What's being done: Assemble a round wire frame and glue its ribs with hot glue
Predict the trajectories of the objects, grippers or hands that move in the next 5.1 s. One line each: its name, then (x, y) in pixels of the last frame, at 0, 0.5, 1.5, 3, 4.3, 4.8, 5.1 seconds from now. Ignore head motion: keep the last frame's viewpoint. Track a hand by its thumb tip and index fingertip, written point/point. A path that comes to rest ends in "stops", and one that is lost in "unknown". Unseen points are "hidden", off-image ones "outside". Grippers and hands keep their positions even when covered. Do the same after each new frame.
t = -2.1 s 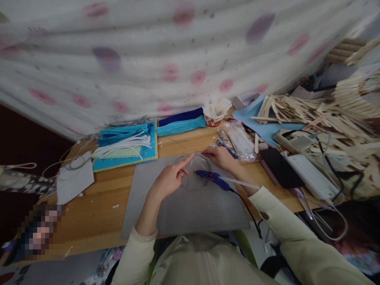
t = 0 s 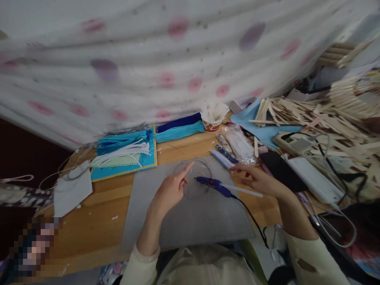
thin curved wire rib: (198, 162) (197, 161) (193, 163) (197, 174) stops
left hand: (181, 183)/(192, 162) (181, 182)/(192, 162) (185, 176)/(186, 161) (177, 193)/(184, 190) (176, 190)/(182, 187) stops
right hand: (236, 180)/(228, 171) (203, 160)/(198, 158) (202, 158)/(198, 160) (205, 159)/(199, 160) stops

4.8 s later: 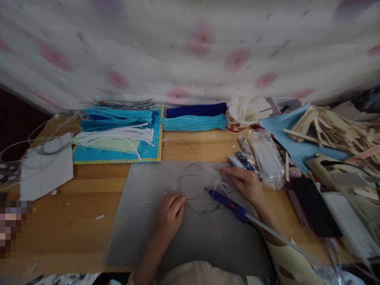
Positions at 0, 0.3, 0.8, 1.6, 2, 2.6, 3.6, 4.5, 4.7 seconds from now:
right hand: (227, 173)/(218, 171) (228, 172)/(219, 170) (228, 173)/(219, 170) (254, 198)/(248, 190) (231, 179)/(225, 172) (226, 176)/(218, 173) (226, 177)/(219, 174) (230, 175)/(220, 171) (231, 174)/(221, 170)

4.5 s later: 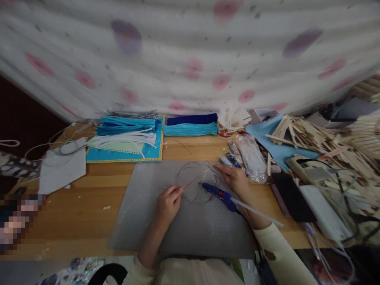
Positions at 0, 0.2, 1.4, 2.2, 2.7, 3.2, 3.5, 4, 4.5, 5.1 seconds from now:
blue hot glue gun: (220, 194) (220, 194) (220, 194) (254, 204) (264, 207) stops
thin curved wire rib: (198, 176) (198, 176) (189, 178) (139, 187) (133, 184) (141, 182) (160, 180) (196, 173) stops
left hand: (181, 190)/(187, 187) (182, 190)/(187, 187) (180, 189)/(186, 186) (149, 192)/(146, 188) (148, 195)/(145, 190) (154, 189)/(152, 184) (167, 198)/(168, 192) (178, 188)/(189, 180) (179, 194)/(188, 188) (182, 191)/(187, 188)
right hand: (219, 170)/(212, 168) (221, 169)/(213, 167) (224, 172)/(218, 167) (253, 216)/(250, 207) (277, 240)/(280, 228) outside/(289, 271) (234, 236)/(223, 219) (218, 163)/(215, 163) (213, 166)/(209, 164) (213, 165)/(208, 163)

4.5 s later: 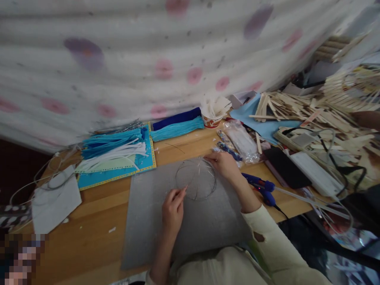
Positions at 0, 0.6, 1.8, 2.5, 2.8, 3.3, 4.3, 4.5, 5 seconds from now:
thin curved wire rib: (194, 171) (193, 169) (200, 159) (202, 161) stops
left hand: (181, 196)/(188, 187) (183, 192)/(188, 188) (191, 177)/(200, 169) stops

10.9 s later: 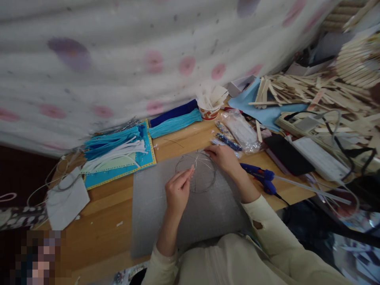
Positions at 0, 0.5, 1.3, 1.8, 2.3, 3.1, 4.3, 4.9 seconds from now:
left hand: (188, 175)/(197, 167) (187, 175)/(195, 166) (183, 177)/(191, 166) (185, 176)/(191, 165) (187, 177)/(194, 167) (187, 177)/(194, 166) (191, 171)/(198, 156) (191, 171)/(200, 156)

